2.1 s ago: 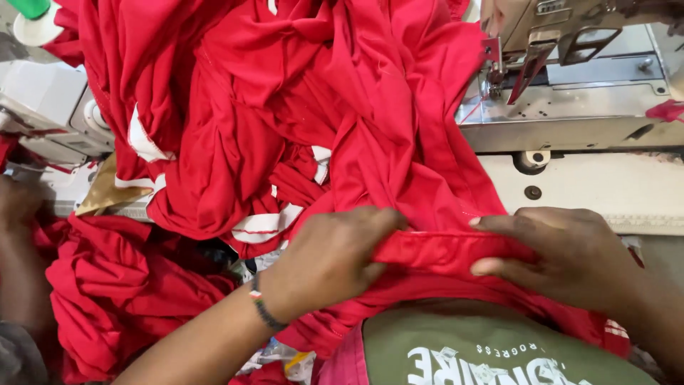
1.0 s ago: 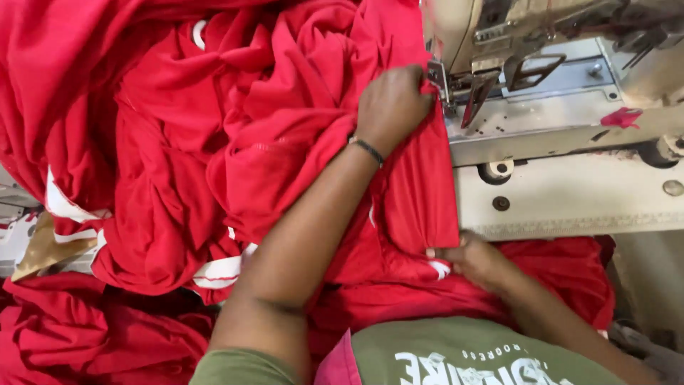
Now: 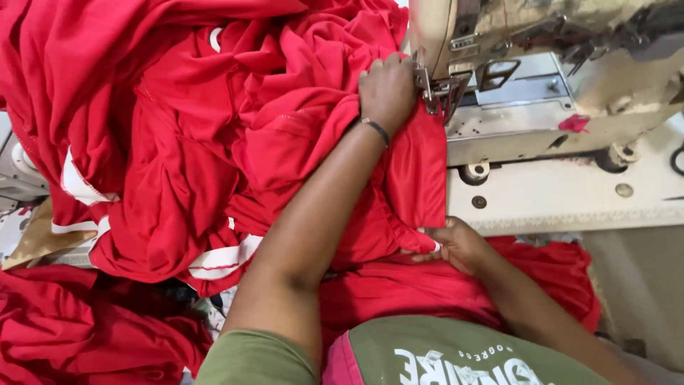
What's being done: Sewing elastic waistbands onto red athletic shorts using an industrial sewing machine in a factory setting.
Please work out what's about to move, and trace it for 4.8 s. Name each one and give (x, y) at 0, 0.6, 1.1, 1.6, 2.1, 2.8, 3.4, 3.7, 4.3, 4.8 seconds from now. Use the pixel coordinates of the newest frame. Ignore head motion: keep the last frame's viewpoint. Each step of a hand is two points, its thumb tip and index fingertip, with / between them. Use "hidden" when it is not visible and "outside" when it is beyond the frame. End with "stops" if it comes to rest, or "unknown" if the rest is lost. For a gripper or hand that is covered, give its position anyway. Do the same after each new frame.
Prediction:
red shorts with white stripes: (337, 150) (335, 128) (332, 125) (320, 138) (329, 141) (330, 128) (346, 145) (328, 143) (344, 155) (338, 139)
left hand: (407, 76)/(403, 74) (404, 102)/(399, 90) (388, 181)/(406, 168) (269, 136)/(279, 139) (442, 177)/(448, 149) (413, 124)/(399, 122) (391, 82)/(385, 78) (343, 234)/(347, 210) (451, 158)/(407, 139) (420, 129)/(397, 120)
right hand: (421, 232)/(413, 231) (427, 173)/(420, 172) (478, 189)/(466, 185) (363, 217)/(349, 193) (418, 211)/(424, 205) (411, 212)/(416, 212) (407, 176)/(407, 159) (421, 185)/(405, 169) (442, 268)/(437, 267) (418, 222)/(415, 214)

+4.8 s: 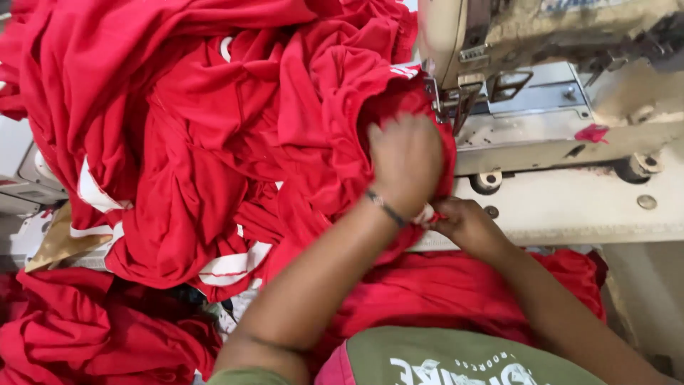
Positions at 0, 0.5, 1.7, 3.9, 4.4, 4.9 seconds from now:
red shorts with white stripes: (347, 144) (366, 150) (351, 159) (343, 127) (344, 120) (344, 113)
left hand: (430, 134)/(407, 125) (423, 108)/(409, 80) (456, 173)/(408, 135) (410, 101)/(416, 72) (402, 96)/(410, 95) (416, 90)/(413, 91)
right hand: (428, 228)/(425, 220) (426, 207)/(421, 185) (426, 290)/(462, 285) (618, 182)/(623, 182) unknown

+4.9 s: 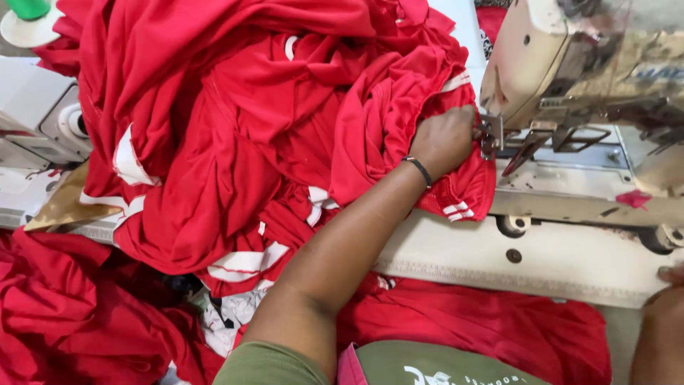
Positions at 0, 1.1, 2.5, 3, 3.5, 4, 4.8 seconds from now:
red shorts with white stripes: (390, 134) (414, 176) (400, 162) (408, 150) (433, 210) (472, 183) (385, 181)
left hand: (469, 125)/(465, 125) (461, 177)/(466, 118) (474, 170)/(466, 153) (493, 183)/(464, 113) (477, 369)/(512, 297) (368, 142)/(383, 137) (495, 205)/(454, 152)
right hand: (673, 268)/(674, 261) (496, 292)/(488, 286) (473, 240)/(472, 232) (483, 244)/(482, 234) (459, 289)/(458, 272) (590, 241)/(607, 260) (489, 305)/(501, 316)

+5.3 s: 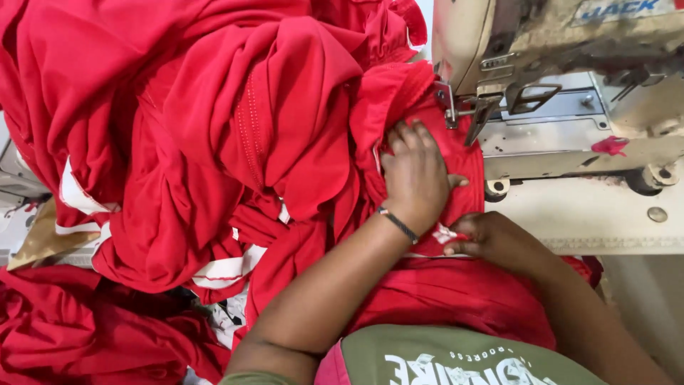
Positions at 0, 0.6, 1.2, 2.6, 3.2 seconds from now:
red shorts with white stripes: (342, 144) (344, 136) (341, 152) (335, 186) (311, 178)
left hand: (466, 184)/(416, 126) (460, 191)/(420, 115) (417, 228)/(393, 231) (488, 207)/(444, 150) (443, 137)/(427, 131)
right hand: (449, 252)/(451, 244) (452, 261)/(462, 252) (448, 240)/(438, 217) (469, 295)/(478, 304) (449, 213)/(450, 215)

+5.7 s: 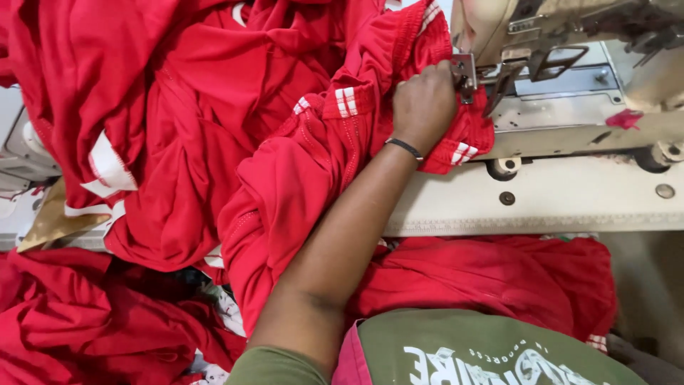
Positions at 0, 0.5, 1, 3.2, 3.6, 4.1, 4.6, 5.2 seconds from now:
red shorts with white stripes: (326, 155) (299, 123) (302, 215) (259, 274) stops
red shorts with white elastic: (91, 107) (91, 107) (91, 107) (100, 118) (289, 91) (405, 184) (414, 170) (384, 175)
left hand: (442, 76)/(442, 82) (383, 22)/(379, 29) (404, 253)/(405, 205) (78, 142)/(26, 131) (383, 135)/(364, 100) (358, 175)/(353, 162) (338, 139)/(341, 130) (407, 197)/(394, 170)

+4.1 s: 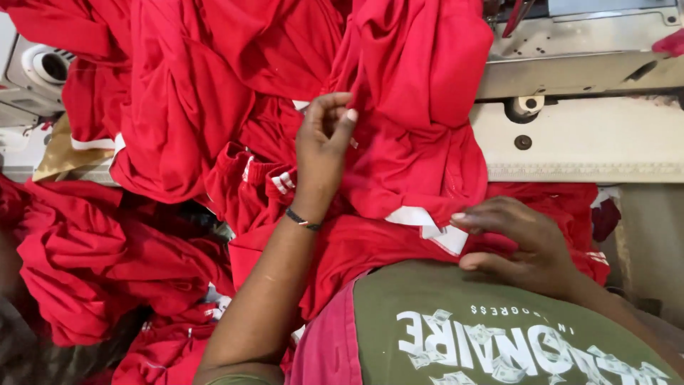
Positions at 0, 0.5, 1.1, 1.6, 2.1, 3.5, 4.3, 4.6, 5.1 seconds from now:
red shorts with white elastic: (411, 128) (420, 110) (390, 121) (388, 118) (391, 124) (395, 132) (354, 81) (389, 117) (395, 120)
left hand: (359, 116)/(355, 102) (336, 73)/(341, 64) (411, 142)/(400, 113) (423, 206)/(432, 168) (332, 215)/(341, 187) (379, 258)/(389, 213) unknown
right hand: (461, 263)/(456, 215) (616, 199)/(590, 207) (509, 217)/(513, 175) (533, 161)/(525, 142) (610, 177)/(609, 145) (493, 249)/(491, 183) (390, 160)/(373, 151) (443, 205)/(430, 195) (446, 186)/(434, 176)

